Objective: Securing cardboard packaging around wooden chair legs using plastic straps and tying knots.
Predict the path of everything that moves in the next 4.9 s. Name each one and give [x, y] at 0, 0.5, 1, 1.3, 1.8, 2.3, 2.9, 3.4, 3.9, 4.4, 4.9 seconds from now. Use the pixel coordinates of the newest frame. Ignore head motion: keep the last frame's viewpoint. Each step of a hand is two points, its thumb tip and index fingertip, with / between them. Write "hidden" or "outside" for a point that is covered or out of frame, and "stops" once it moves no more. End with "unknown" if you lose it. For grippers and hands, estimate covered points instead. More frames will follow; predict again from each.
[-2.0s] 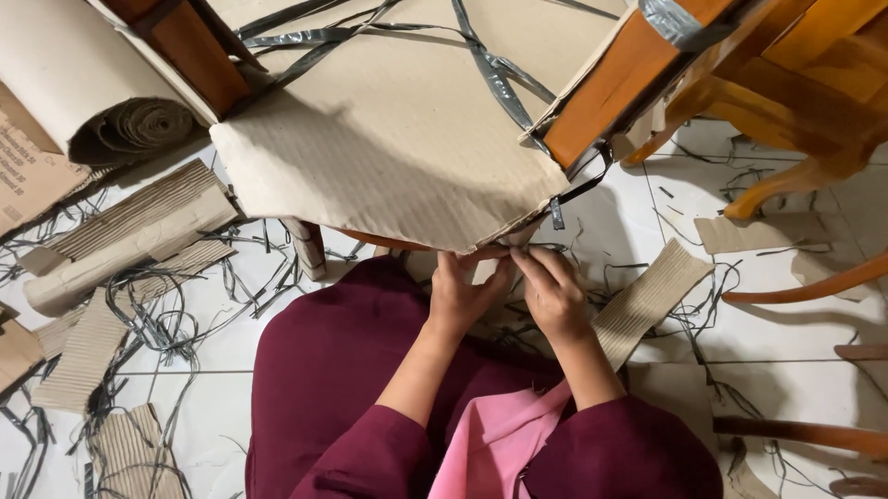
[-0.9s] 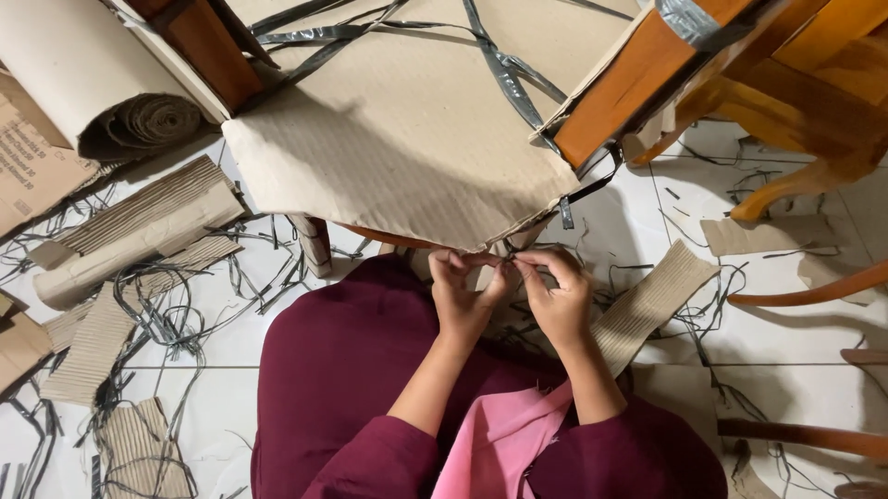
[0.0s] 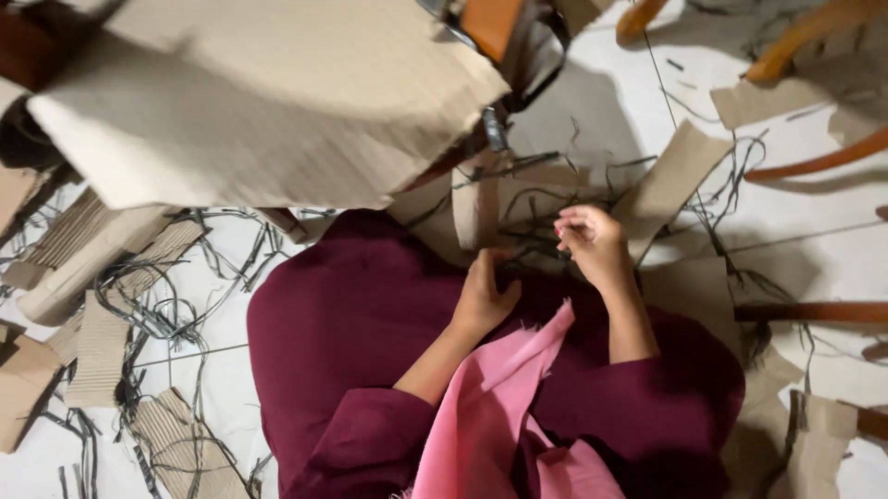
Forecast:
thin grey-black plastic strap: hidden hidden hidden [531, 286] [520, 274] [532, 263] [512, 261] [514, 213] [474, 193] [466, 219] [491, 247]
left hand: [517, 285]/[506, 258] [526, 326]/[526, 328] [532, 321]/[533, 325] [528, 320]/[528, 309] [522, 316]/[525, 303] [549, 275]/[537, 271] [470, 253]/[475, 252] [447, 245]/[443, 233] [442, 214]/[422, 195] [420, 249]/[429, 254] [475, 247]/[483, 243]
right hand: [565, 234]/[564, 216] [528, 271]/[516, 257] [534, 278]/[532, 280] [539, 264]/[542, 263] [532, 254]/[528, 251] [529, 265]/[532, 256] [547, 270]/[545, 265] [588, 209]/[588, 202] [518, 170]/[504, 171] [517, 199]/[511, 196] [511, 255]/[505, 251]

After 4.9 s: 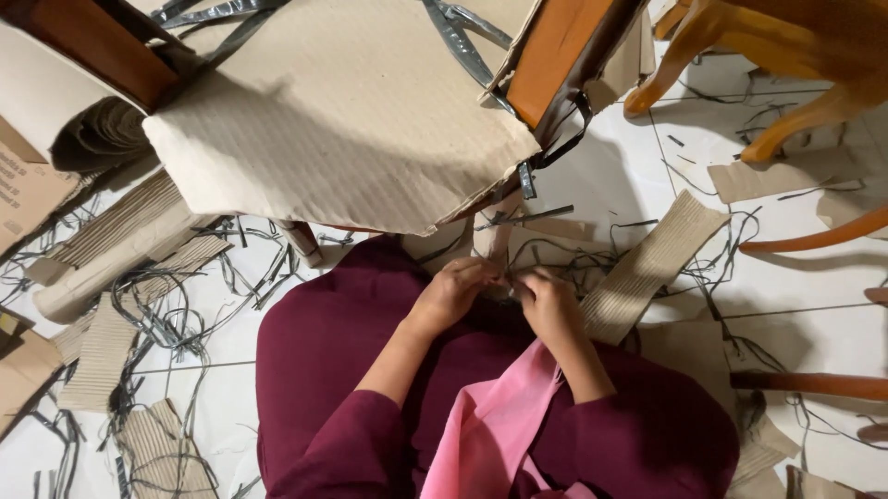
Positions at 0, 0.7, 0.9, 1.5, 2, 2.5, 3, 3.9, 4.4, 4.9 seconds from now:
thin grey-black plastic strap: [505, 279] [498, 274] [492, 271] [483, 264] [480, 269] [480, 271] [478, 270] [481, 261] [484, 256] [493, 265]
left hand: [488, 278]/[496, 275] [487, 271]/[497, 263] [490, 266]/[487, 265] [471, 262]/[461, 248] [478, 276]/[484, 278] [455, 281]/[470, 280] [468, 275]/[479, 298] [479, 295]/[481, 282] [474, 257]/[480, 262] [493, 264]/[491, 259]
right hand: [520, 289]/[515, 284] [501, 280]/[505, 266] [508, 274]/[503, 274] [511, 282]/[499, 282] [491, 284]/[489, 280] [490, 281]/[488, 278] [492, 277]/[493, 275] [510, 256]/[510, 256] [516, 259]/[515, 257] [505, 286]/[505, 285]

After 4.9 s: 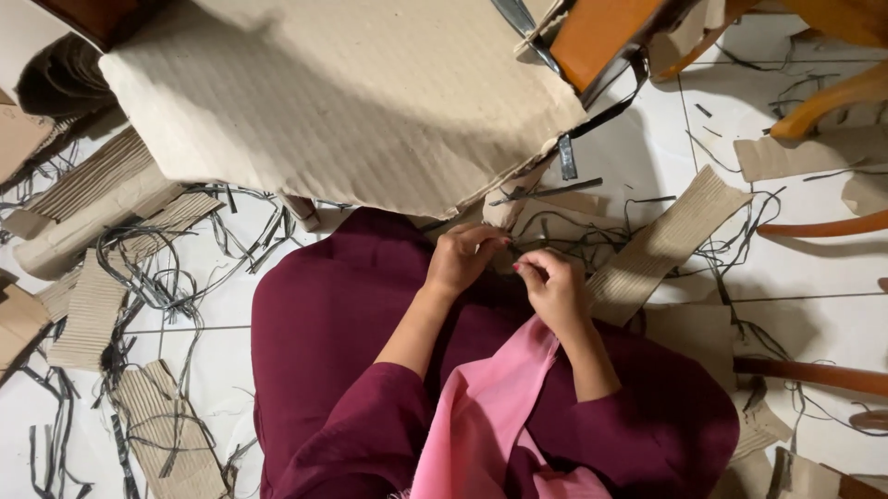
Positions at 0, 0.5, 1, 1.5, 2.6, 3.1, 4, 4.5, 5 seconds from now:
thin grey-black plastic strap: [509, 245] [500, 253] [500, 246] [486, 243] [488, 238] [496, 241] [522, 229] stops
left hand: [506, 242]/[504, 237] [502, 251]/[511, 242] [496, 251]/[497, 252] [478, 236]/[486, 253] [489, 251]/[458, 229] [474, 237]/[453, 237] [522, 332]/[515, 327] [527, 328]/[520, 324] [530, 327]/[521, 324]
right hand: [517, 266]/[518, 265] [501, 259]/[502, 260] [508, 246]/[508, 244] [505, 245]/[489, 243] [501, 248]/[494, 250] [523, 241]/[522, 240] [548, 270]/[542, 259] [536, 270]/[538, 266] [546, 271]/[550, 278]

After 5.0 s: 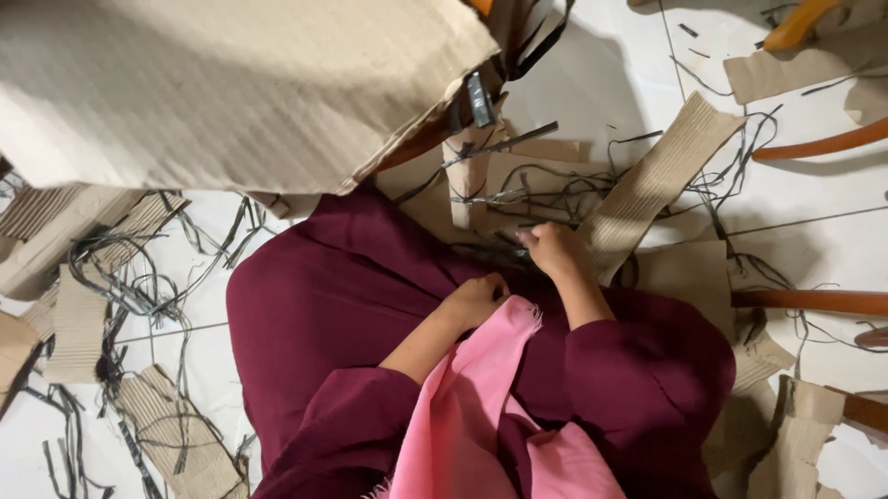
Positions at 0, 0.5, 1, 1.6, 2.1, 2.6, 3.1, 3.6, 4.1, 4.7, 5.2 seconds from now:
thin dark plastic strap: hidden hidden [513, 250] [550, 219] [538, 219] [535, 236] [514, 180] [467, 194] [478, 247] [489, 245] [502, 238]
left hand: [512, 300]/[505, 297] [505, 300]/[500, 296] [506, 293]/[504, 289] [544, 251]/[543, 229] [560, 233]/[555, 246] [474, 236]/[484, 236] [451, 235]/[439, 219] [443, 182]/[443, 172] [446, 257]/[449, 254] [482, 251]/[486, 243] [482, 238]/[483, 229]
right hand: [526, 240]/[532, 247] [518, 238]/[516, 235] [526, 239]/[523, 244] [564, 235]/[556, 239] [542, 254]/[542, 255] [567, 220]/[569, 210] [582, 182]/[580, 175] [497, 177]/[496, 175] [498, 215]/[498, 213] [502, 259]/[499, 259] [532, 242]/[534, 238]

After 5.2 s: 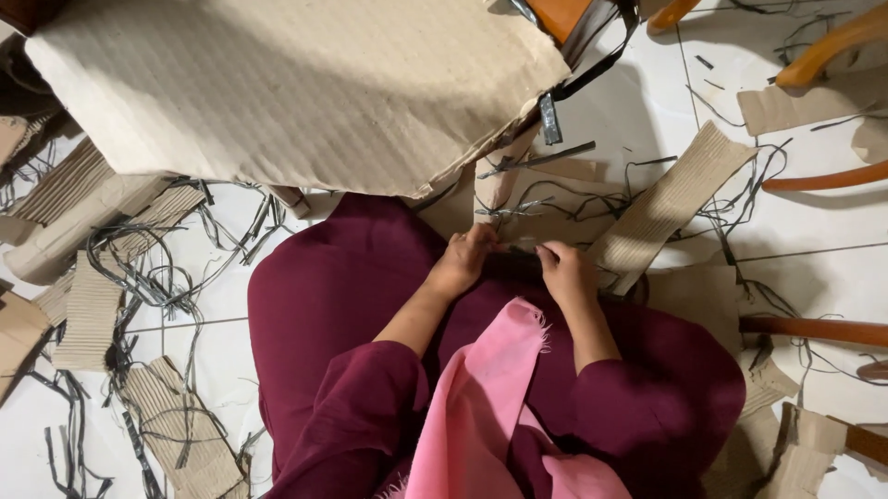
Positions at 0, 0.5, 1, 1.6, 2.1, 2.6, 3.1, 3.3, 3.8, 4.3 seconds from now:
thin dark plastic strap: [512, 245] [487, 245] [488, 244] [479, 242] [484, 248] [488, 245] [493, 235] [496, 236] [494, 249] [491, 245]
left hand: [493, 243]/[495, 234] [489, 243]/[490, 235] [483, 240]/[482, 229] [455, 227]/[440, 216] [448, 239]/[458, 238] [462, 230]/[476, 237] [471, 230]/[484, 237] [481, 235]/[489, 235] [490, 242]/[489, 238] [486, 241]/[488, 241]
right hand: [540, 251]/[542, 247] [486, 259]/[493, 246] [502, 253]/[491, 258] [495, 257]/[490, 254] [501, 251]/[499, 248] [511, 230]/[511, 227] [514, 230]/[513, 226] [513, 229]/[513, 226] [483, 274]/[480, 267] [496, 253]/[492, 249]

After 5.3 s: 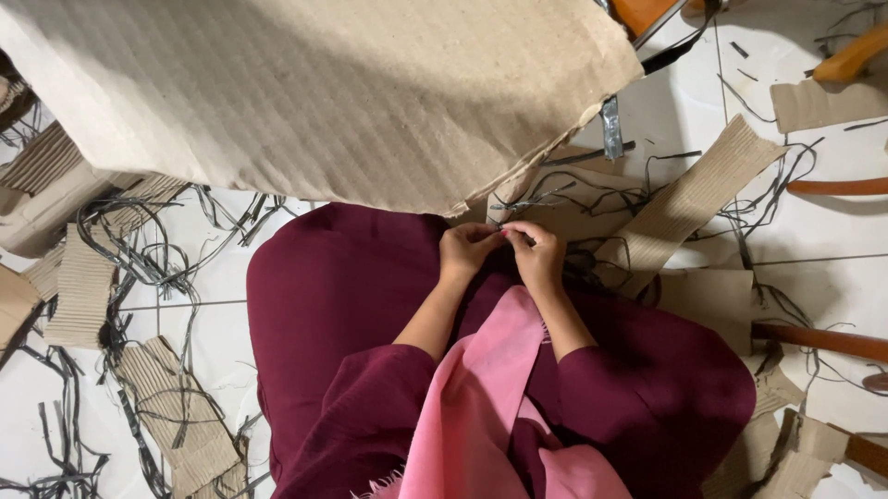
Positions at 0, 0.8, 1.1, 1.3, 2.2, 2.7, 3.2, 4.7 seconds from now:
right hand: [505, 232]/[501, 227] [505, 231]/[502, 227] [503, 230]/[502, 228] [506, 228]/[505, 226] [511, 222]/[508, 223] [511, 222]/[509, 223] [508, 223]/[503, 228] [534, 219]/[530, 213]

